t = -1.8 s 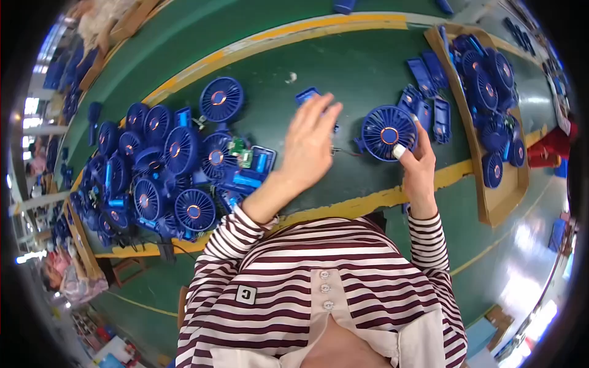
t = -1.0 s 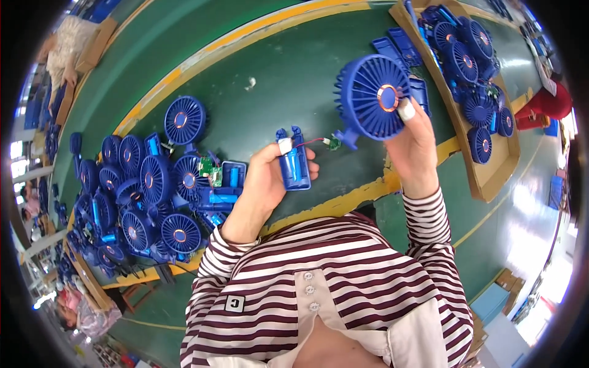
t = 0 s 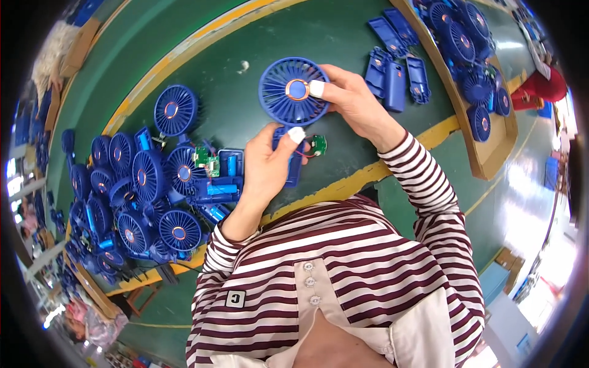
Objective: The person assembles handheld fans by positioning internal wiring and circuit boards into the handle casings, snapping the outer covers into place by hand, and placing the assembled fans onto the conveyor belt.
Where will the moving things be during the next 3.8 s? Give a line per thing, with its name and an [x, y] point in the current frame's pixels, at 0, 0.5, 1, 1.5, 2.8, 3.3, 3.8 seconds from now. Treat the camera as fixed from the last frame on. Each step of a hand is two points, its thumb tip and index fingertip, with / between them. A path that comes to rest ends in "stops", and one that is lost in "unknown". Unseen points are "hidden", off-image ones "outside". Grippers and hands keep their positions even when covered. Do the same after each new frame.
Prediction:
blue round fan head: [294, 91] [288, 89] [307, 93] [270, 86] [271, 88] stops
blue handle casing with battery: [291, 159] [290, 162] [300, 177] [287, 150] [296, 155] stops
small green circuit board: [318, 145] [309, 149] [289, 150] [286, 156] [287, 124] [288, 127] [288, 133]
left hand: [297, 131]/[299, 129] [289, 120]/[300, 128] [310, 142]/[317, 144] [276, 126]/[290, 118] [271, 118]/[288, 119] stops
right hand: [312, 86]/[300, 74] [321, 144]/[317, 130] [311, 151]/[295, 134] [307, 155]/[302, 151] [312, 123]/[302, 117] [314, 125]/[303, 118] [315, 135]/[302, 124]

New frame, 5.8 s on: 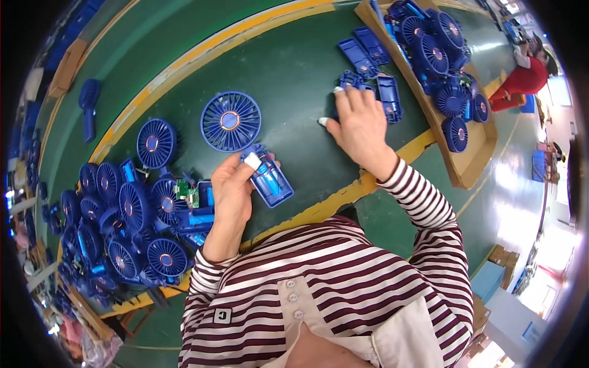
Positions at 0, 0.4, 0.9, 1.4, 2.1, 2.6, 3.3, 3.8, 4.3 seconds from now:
blue round fan head: [231, 121] [241, 122] [244, 123] [247, 123] [245, 123] [243, 124] [233, 124] [216, 49] outside
blue handle casing with battery: [269, 178] [277, 177] [279, 179] [284, 177] [271, 179] hidden hidden hidden hidden
blue handle cover: [366, 91] [322, 106] [308, 131] [307, 136] [265, 180] [271, 179] [270, 178] [265, 71] outside
left hand: [255, 158]/[261, 149] [262, 157]/[271, 152] [265, 159]/[272, 152] [267, 157]/[277, 151] [245, 148]/[270, 146] [266, 151]/[276, 150] [267, 166]/[269, 146] [267, 170]/[271, 150] [300, 205]/[306, 191]
right hand: [334, 119]/[341, 91] [344, 120]/[336, 100] [328, 152]/[325, 119] [319, 153]/[320, 118] [287, 194]/[283, 156] [285, 195]/[284, 158] [273, 183]/[272, 169] [259, 84]/[267, 72] [222, 21]/outside

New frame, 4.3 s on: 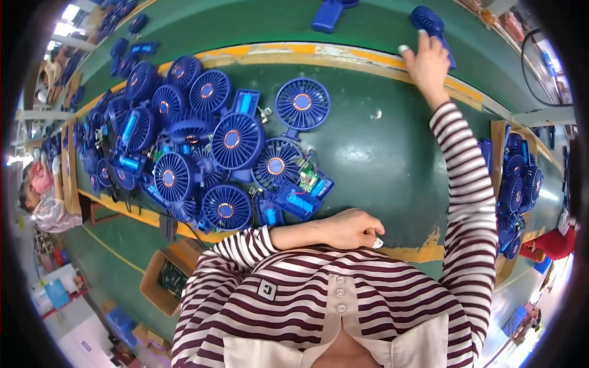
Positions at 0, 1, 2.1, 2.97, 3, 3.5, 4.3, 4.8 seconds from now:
blue handle cover: [445, 53] [544, 142] stops
blue round fan head: [302, 103] [445, 157] [482, 205] [440, 166] [437, 164] [410, 158] [389, 141] [394, 137]
blue handle casing with battery: [319, 185] [335, 172] [380, 209] [356, 183] [356, 184] [360, 195] [351, 195] [365, 192]
small green circuit board: [307, 173] [379, 165] [431, 210] [393, 201] [393, 203] [392, 205] hidden hidden
left hand: [374, 241]/[381, 232] [377, 248]/[383, 238] [386, 215]/[383, 174] [372, 177]/[374, 168] [373, 181]/[376, 170] [381, 196]/[388, 181] [376, 170]/[377, 177] [382, 170]/[377, 171]
right hand: [406, 51]/[422, 35] [439, 165]/[460, 146] [475, 210]/[496, 192] [437, 179]/[449, 148] [434, 177]/[447, 146] [410, 173]/[415, 130] [384, 193]/[399, 172] [390, 191]/[391, 179]

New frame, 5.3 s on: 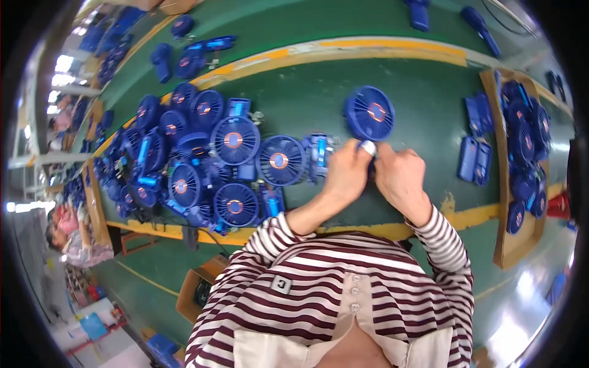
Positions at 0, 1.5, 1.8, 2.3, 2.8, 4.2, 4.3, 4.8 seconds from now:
blue round fan head: [370, 113] [400, 143] [400, 146] [364, 112] [371, 119] [375, 126] stops
blue handle casing with battery: [371, 167] [361, 206] [361, 208] [365, 174] [373, 181] [377, 190] stops
small green circuit board: hidden [364, 188] [365, 192] [364, 180] [370, 180] [381, 161] [382, 163] hidden
left hand: [366, 147]/[363, 149] [382, 176]/[386, 187] [383, 171]/[388, 186] [360, 147]/[373, 147] [368, 152]/[379, 153] [367, 152]/[380, 158] [367, 153]/[379, 159] [379, 168]/[383, 171]
right hand: [382, 159]/[384, 160] [382, 197]/[376, 175] [385, 201]/[382, 184] [378, 189]/[378, 179] [383, 186]/[385, 180] [398, 173]/[392, 162] [396, 177]/[391, 164] [390, 184]/[390, 171]

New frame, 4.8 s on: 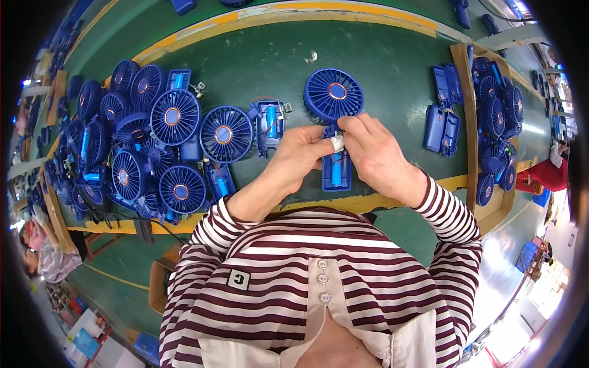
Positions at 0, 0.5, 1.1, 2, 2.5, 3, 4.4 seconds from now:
blue round fan head: [334, 95] [335, 94] [321, 85] [325, 94] [333, 101] [329, 114] [325, 95]
blue handle casing with battery: [336, 165] [339, 165] [334, 153] [329, 157] [336, 163] [335, 161] [324, 178]
blue fan head with wired open handle: [167, 15] [167, 15] [167, 15] [167, 15] outside [242, 42] [208, 77]
blue fan head with wired open handle: outside outside outside outside outside outside [176, 117]
left hand: [338, 137]/[343, 140] [334, 136]/[341, 139] [328, 128]/[336, 123] [330, 132]/[335, 135] [336, 139]/[343, 140] [334, 137]/[339, 137] [311, 124]/[317, 123]
right hand: [352, 154]/[351, 140] [351, 151]/[353, 145] [362, 149]/[360, 123] [323, 2]/outside outside [185, 58]/[187, 52] [209, 159]/[184, 100]

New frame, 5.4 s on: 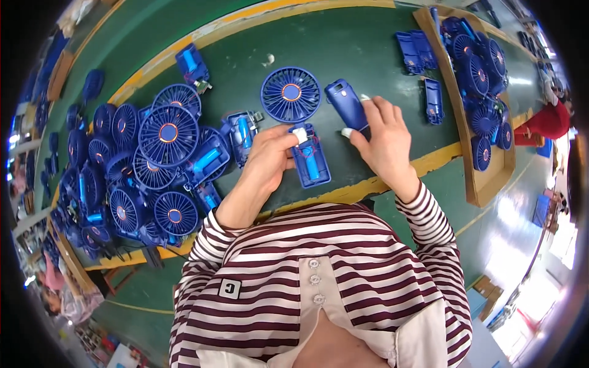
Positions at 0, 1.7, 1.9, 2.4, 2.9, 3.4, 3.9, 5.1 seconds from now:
blue round fan head: [291, 94] [295, 96] [295, 97] [292, 97] [285, 90] [285, 95] [281, 88] outside
blue handle cover: [348, 105] [314, 156] [314, 155] [317, 156] [319, 151] [317, 156] [320, 144] outside
left hand: [300, 132]/[309, 131] [291, 117]/[314, 124] [293, 118]/[315, 125] [312, 129]/[321, 130] [308, 129]/[317, 123] [313, 143]/[318, 128] [309, 132]/[316, 117] [315, 134]/[321, 134]
right hand: [354, 134]/[364, 104] [322, 178]/[333, 140] [323, 178]/[333, 142] [320, 176]/[332, 142] [311, 152]/[313, 145] [312, 155]/[310, 148] [313, 145]/[312, 136] [141, 68]/[136, 51]

